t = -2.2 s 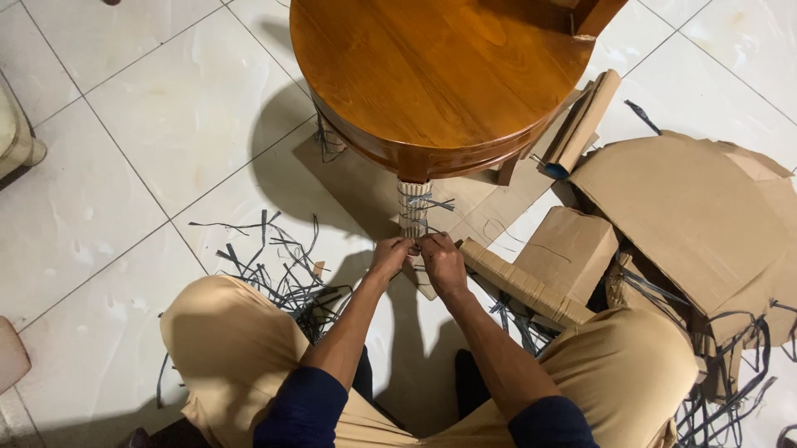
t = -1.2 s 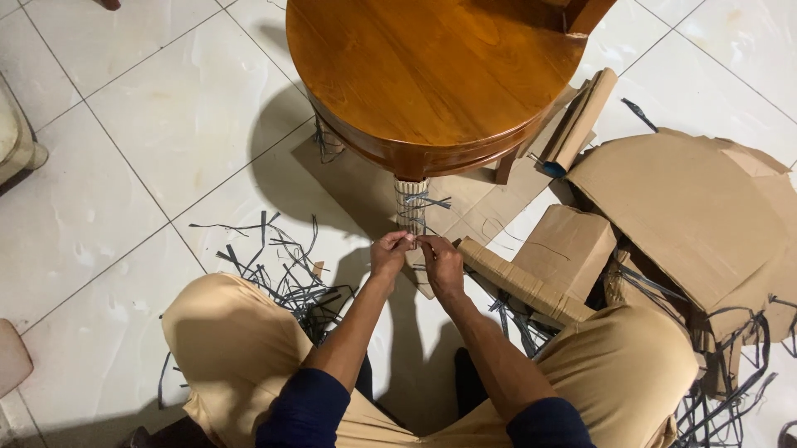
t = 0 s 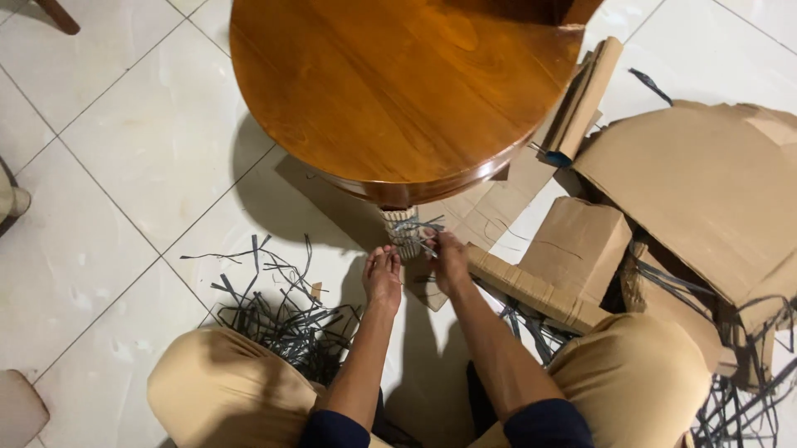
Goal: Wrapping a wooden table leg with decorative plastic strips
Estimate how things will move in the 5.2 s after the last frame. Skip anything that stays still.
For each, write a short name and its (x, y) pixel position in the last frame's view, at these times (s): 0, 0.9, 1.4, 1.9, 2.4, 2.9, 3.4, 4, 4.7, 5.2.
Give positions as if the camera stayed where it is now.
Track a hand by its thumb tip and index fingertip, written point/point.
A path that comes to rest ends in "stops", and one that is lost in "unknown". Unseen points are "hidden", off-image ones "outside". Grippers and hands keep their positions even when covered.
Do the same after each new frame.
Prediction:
gray plastic strip: (421, 246) (421, 254) (418, 250) (420, 259) (415, 267) (413, 267) (412, 269) (413, 263) stops
left hand: (378, 251)/(378, 251) (379, 260)/(382, 261) (411, 258)/(408, 259) (412, 256)/(410, 258) (411, 257)/(410, 257) (413, 258)/(412, 258) (417, 261)/(413, 260) (413, 261)/(408, 260) (409, 265)/(406, 263) (408, 263)/(400, 261)
right hand: (440, 232)/(436, 234) (436, 233)/(431, 236) (440, 233)/(431, 234) (425, 259)/(427, 259) (416, 266)/(415, 271) (415, 266)/(414, 270) (412, 267)/(413, 273) (416, 265)/(414, 268) (417, 260)/(415, 257) (419, 262)/(421, 256)

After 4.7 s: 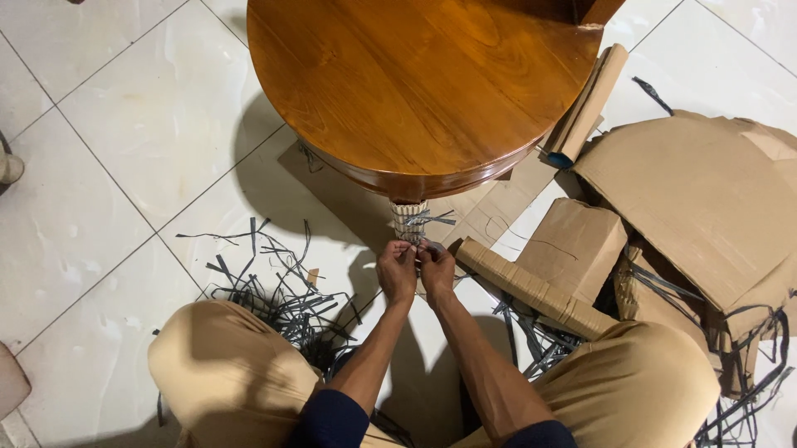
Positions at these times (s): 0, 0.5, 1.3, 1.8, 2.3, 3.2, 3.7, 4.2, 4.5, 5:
gray plastic strip: hidden hidden hidden hidden hidden hidden (298, 251) (296, 267) (336, 275) (446, 291)
left hand: (413, 251)/(410, 249) (410, 249)/(403, 247) (409, 245)/(407, 245) (391, 255)/(389, 252) (341, 291)/(332, 284) (323, 280)/(311, 279) (304, 260)/(287, 255) (280, 272)/(277, 264) (321, 254)/(317, 248) (411, 246)/(391, 227)
right hand: (421, 247)/(419, 244) (422, 249)/(424, 242) (423, 243)/(424, 241) (442, 242)/(443, 243) (390, 267)/(392, 269) (365, 304)/(363, 301) (374, 287)/(372, 283) (350, 302)/(342, 282) (352, 284)/(344, 289) (454, 258)/(454, 262)

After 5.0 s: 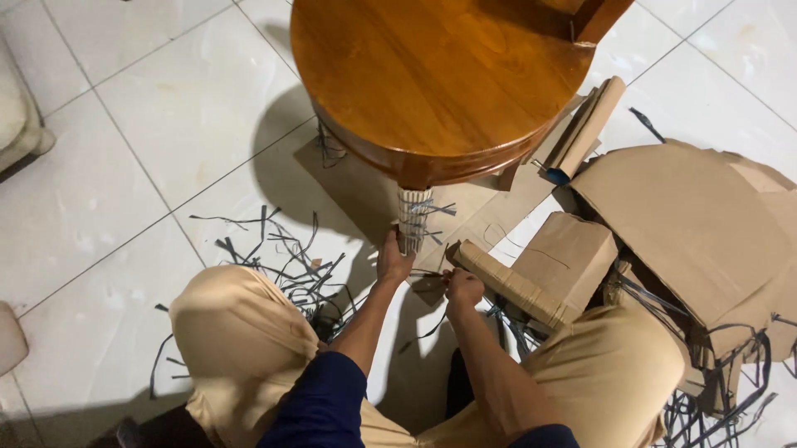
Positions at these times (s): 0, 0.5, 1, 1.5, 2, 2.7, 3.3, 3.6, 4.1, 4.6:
gray plastic strip: (442, 299) (435, 302) (446, 298) (414, 272) (416, 275) (412, 272) (416, 276) (421, 275) (438, 277) (433, 271)
left hand: (412, 252)/(394, 233) (421, 261)/(413, 267) (402, 266)/(400, 276) (366, 261)/(366, 264) (397, 278)/(398, 276) (409, 289)/(413, 287) (529, 386)/(543, 385) (497, 341)/(530, 372) (439, 288)/(454, 300) (427, 279)/(426, 274)
right hand: (452, 268)/(452, 272) (438, 249)/(437, 255) (427, 268)/(435, 270) (437, 262)/(438, 257) (435, 279)/(429, 268) (414, 281)/(409, 275) (423, 280)/(418, 275) (427, 274)/(423, 277) (432, 279)/(424, 278) (434, 284)/(436, 279)

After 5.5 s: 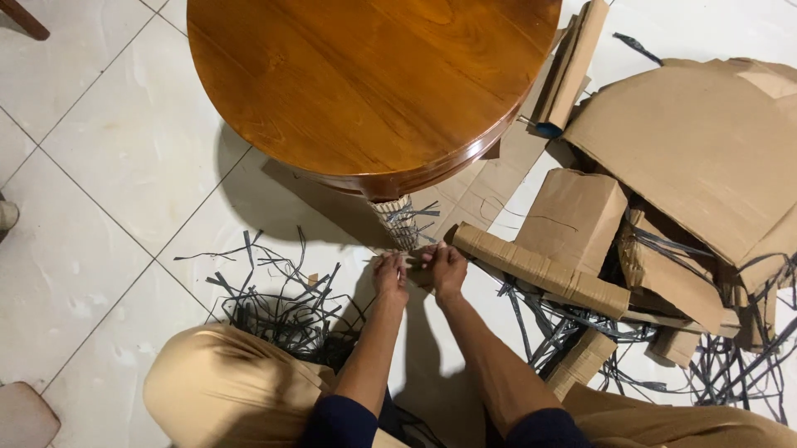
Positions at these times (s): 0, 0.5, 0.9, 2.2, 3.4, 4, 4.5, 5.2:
left hand: (388, 253)/(388, 258) (378, 262)/(376, 264) (379, 258)/(380, 259) (406, 256)/(401, 257) (413, 253)/(405, 253) stops
right hand: (443, 243)/(433, 250) (438, 230)/(436, 237) (438, 231)/(441, 225) (424, 243)/(418, 248) (416, 261)/(416, 268) (423, 248)/(421, 253) (421, 251)/(421, 258) (418, 249)/(416, 246)

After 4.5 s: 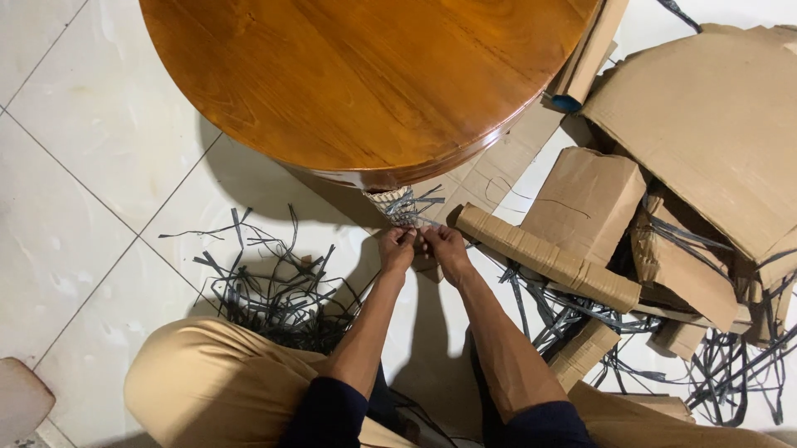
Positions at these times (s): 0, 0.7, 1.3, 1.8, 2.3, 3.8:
left hand: (414, 229)/(411, 232) (414, 229)/(411, 231) (401, 228)/(410, 230) (416, 233)/(410, 229) (413, 235)/(408, 235) (399, 235)/(394, 233)
right hand: (422, 230)/(422, 237) (419, 229)/(418, 225) (417, 232)/(413, 224) (419, 227)/(417, 224) (416, 228)/(414, 228) (452, 197)/(455, 197)

